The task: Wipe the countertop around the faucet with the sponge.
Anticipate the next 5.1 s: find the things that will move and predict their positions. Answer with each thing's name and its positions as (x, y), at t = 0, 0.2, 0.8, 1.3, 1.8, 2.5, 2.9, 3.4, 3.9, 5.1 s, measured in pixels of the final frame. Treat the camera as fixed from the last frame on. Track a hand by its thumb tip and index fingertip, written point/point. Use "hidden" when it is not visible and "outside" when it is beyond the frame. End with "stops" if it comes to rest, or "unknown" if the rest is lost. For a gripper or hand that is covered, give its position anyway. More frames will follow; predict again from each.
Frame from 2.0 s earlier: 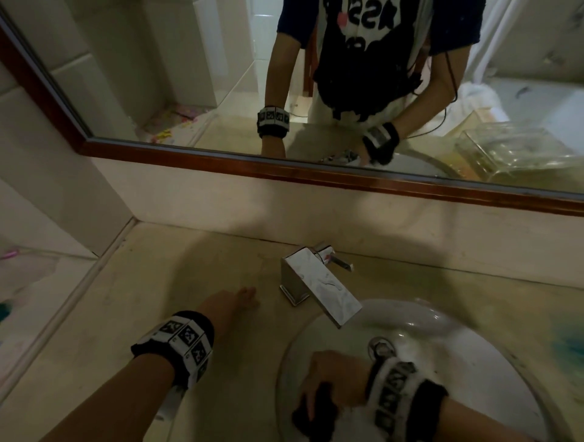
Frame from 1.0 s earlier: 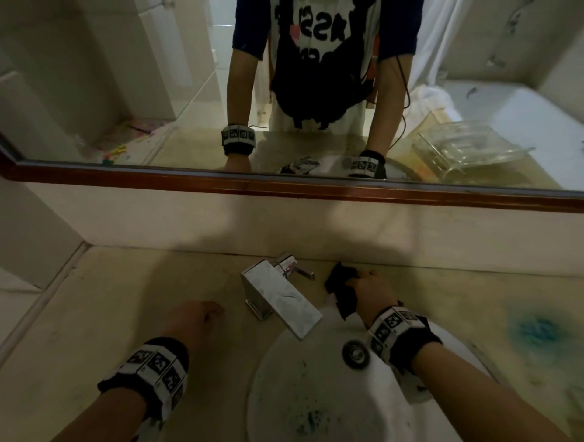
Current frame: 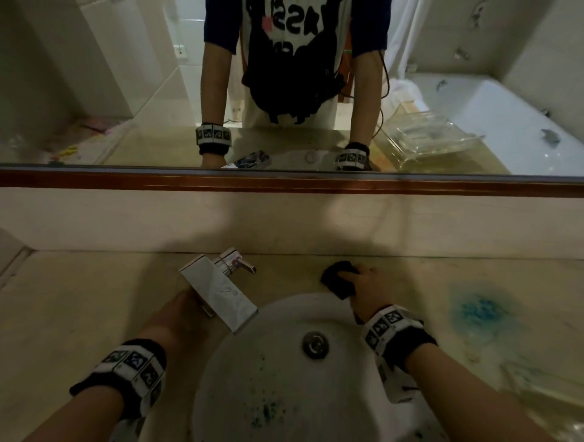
black cloth-like sponge: (340, 280) (361, 264) (380, 294) outside outside outside outside outside (113, 425) outside
left hand: (206, 328)/(195, 288) (207, 329)/(195, 288) (163, 345)/(176, 337) outside outside outside outside outside (128, 433)/(134, 388) outside
right hand: (351, 288)/(336, 272) (373, 268)/(359, 255) (381, 298)/(380, 291) outside outside outside outside outside outside outside

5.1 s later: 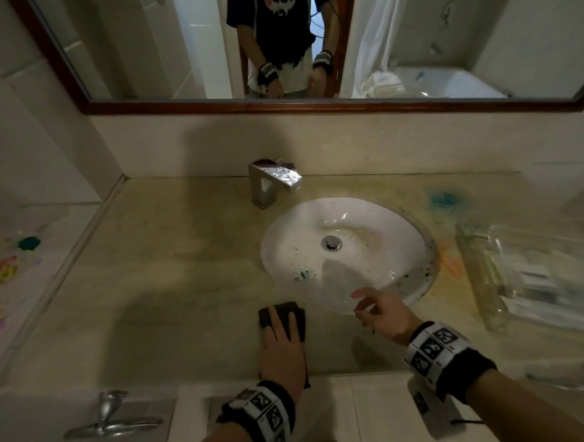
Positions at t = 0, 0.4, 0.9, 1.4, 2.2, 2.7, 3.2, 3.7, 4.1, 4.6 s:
black cloth-like sponge: (284, 328) (329, 294) (374, 281) (369, 306) (362, 303) (386, 343) (440, 258) (439, 287) (360, 292) (361, 347)
left hand: (306, 365)/(290, 315) (345, 303)/(330, 279) (376, 279)/(363, 239) (309, 299)/(316, 279) (301, 324)/(303, 299) (304, 304)/(299, 297) (305, 300)/(301, 295) (317, 297)/(317, 293) (313, 288)/(314, 283) (329, 295)/(330, 287)
right hand: (354, 308)/(349, 295) (393, 275)/(384, 265) (372, 272)/(364, 248) (384, 324)/(358, 291) (371, 301)/(350, 287) (417, 364)/(389, 350) (443, 269)/(436, 243) (432, 295)/(446, 284) (366, 291)/(359, 280) (379, 360)/(360, 333)

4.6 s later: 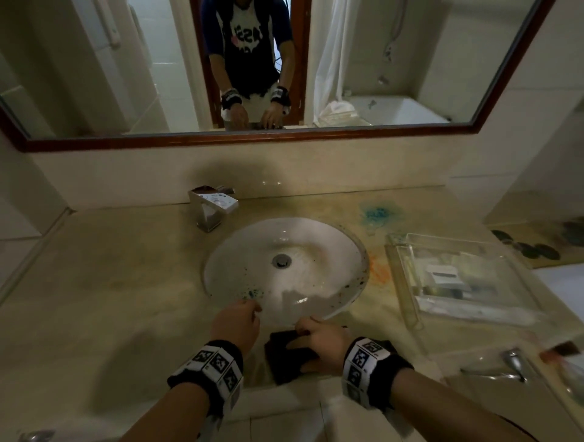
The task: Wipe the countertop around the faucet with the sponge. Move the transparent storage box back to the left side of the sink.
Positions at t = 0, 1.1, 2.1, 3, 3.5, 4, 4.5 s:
transparent storage box: (461, 283) (470, 283) (427, 252) (173, 283) (117, 250) (123, 229) (123, 231)
left hand: (255, 308)/(261, 301) (439, 266)/(421, 240) (416, 248)/(385, 216) (126, 293)/(104, 253) (65, 245)/(51, 217) (80, 220)/(74, 196) (79, 217)/(69, 206)
right hand: (302, 366)/(288, 342) (522, 273)/(500, 248) (465, 252)/(466, 223) (190, 280)/(206, 237) (127, 242)/(147, 210) (131, 215)/(146, 195) (132, 215)/(144, 195)

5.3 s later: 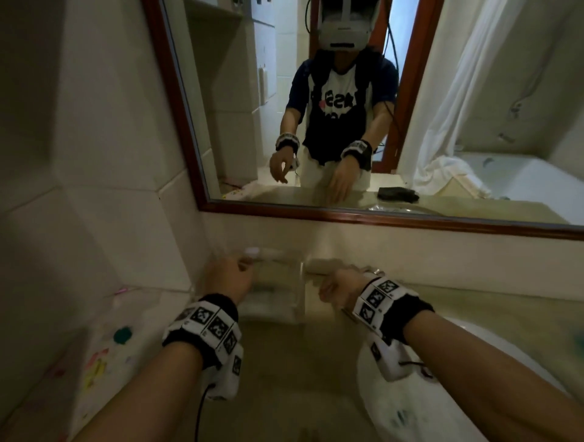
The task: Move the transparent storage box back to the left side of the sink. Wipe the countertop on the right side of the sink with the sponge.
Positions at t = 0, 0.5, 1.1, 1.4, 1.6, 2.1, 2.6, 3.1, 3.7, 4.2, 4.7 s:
black cloth-like sponge: hidden outside outside outside outside outside outside outside (510, 334) outside (556, 340)
left hand: (250, 266)/(254, 266) outside outside outside outside outside (522, 348)/(505, 317) (476, 341)/(479, 310) (473, 338)/(477, 310) (501, 331)/(503, 312) (503, 329)/(501, 307)
right hand: (325, 296)/(321, 292) outside outside outside outside outside outside outside/(575, 300) (528, 341)/(510, 337) outside (565, 353)/(550, 327)

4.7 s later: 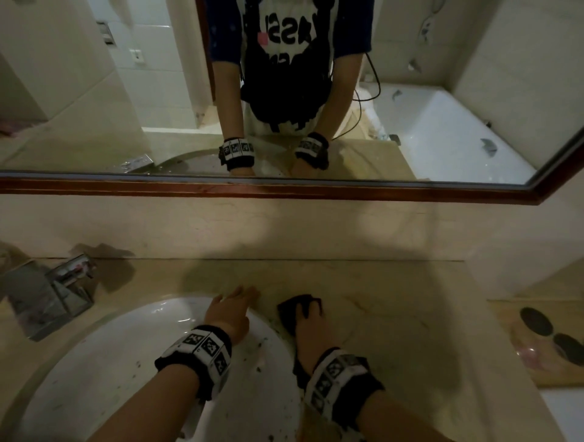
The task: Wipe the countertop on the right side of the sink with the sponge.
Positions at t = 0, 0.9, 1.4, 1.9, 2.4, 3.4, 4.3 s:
black cloth-like sponge: (299, 315) (388, 304) (252, 378) (437, 263) (421, 274) (407, 299) (322, 330)
left hand: (241, 311)/(258, 281) (254, 313)/(268, 274) (238, 299)/(247, 269) (305, 302)/(310, 269) (302, 311)/(305, 274) (302, 312)/(303, 274) (266, 342)/(279, 307)
right hand: (300, 332)/(304, 299) (386, 314)/(385, 285) (266, 365)/(261, 349) (431, 270)/(436, 254) (419, 282)/(421, 259) (411, 324)/(400, 281) (330, 356)/(316, 315)

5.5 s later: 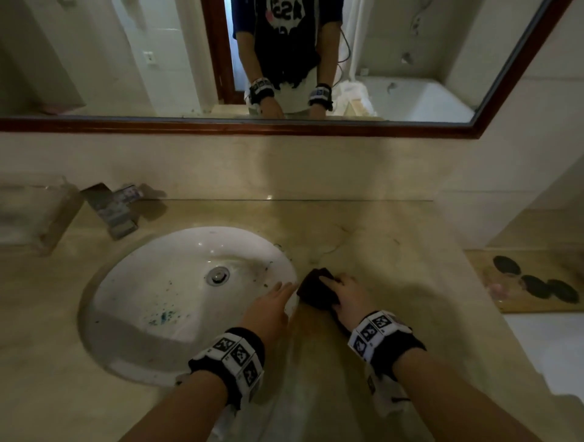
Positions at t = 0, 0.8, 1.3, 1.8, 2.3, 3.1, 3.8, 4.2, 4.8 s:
black cloth-like sponge: (318, 290) (332, 325) (266, 365) (340, 345) (255, 352) (413, 311) (462, 259) (450, 243) (435, 259)
left hand: (281, 307)/(296, 275) (353, 339)/(340, 305) (267, 391)/(283, 371) (344, 367)/(354, 315) (225, 418)/(273, 332) (425, 330)/(403, 279) (344, 299)/(330, 266) stops
right hand: (333, 300)/(318, 272) (392, 353)/(379, 305) (390, 352)/(380, 305) (404, 353)/(392, 304) (413, 352)/(393, 306) (404, 305)/(401, 309) (468, 249)/(467, 243) (457, 233)/(459, 225) (445, 271)/(428, 251)

